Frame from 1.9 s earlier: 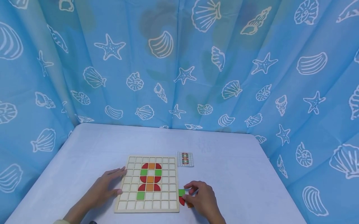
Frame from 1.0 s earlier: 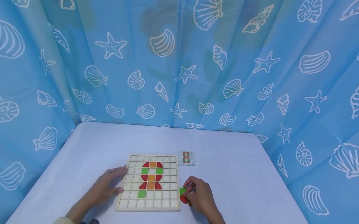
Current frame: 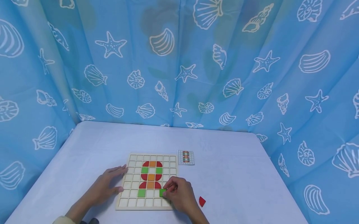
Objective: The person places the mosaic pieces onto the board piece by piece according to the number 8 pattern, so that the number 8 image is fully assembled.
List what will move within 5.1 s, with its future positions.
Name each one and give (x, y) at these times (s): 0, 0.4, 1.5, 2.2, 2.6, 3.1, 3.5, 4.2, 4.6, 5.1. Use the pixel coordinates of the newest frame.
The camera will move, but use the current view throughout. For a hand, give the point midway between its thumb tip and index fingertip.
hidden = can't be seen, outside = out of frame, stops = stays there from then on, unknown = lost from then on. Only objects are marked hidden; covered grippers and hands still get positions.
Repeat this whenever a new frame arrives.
red quarter-circle tile: (183, 198) (183, 198) (183, 198) (183, 197) (183, 196) (176, 191) (162, 196) (145, 201) (142, 201) (141, 202)
right hand: (167, 188) (163, 188) (189, 181) (186, 195) (186, 193) (178, 189) (166, 193) (149, 197) (147, 197) (146, 197)

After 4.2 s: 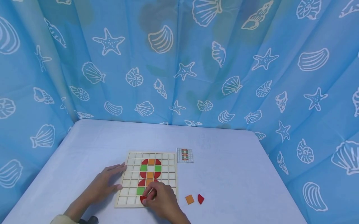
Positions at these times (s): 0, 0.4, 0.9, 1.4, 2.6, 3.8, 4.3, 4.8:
orange square tile: (190, 199) (190, 199) (190, 199) (190, 199) (190, 199) (151, 201) (148, 200) (147, 200)
right hand: (148, 195) (146, 195) (145, 195) (157, 191) (192, 195) (156, 196) (153, 196) (167, 191)

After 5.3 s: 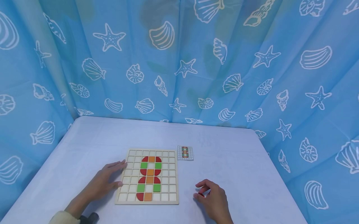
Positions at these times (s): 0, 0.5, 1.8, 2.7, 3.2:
red quarter-circle tile: (201, 195) (200, 196) (179, 190) (160, 193) (157, 196)
right hand: (197, 188) (200, 193) (181, 188) (163, 188) (161, 191)

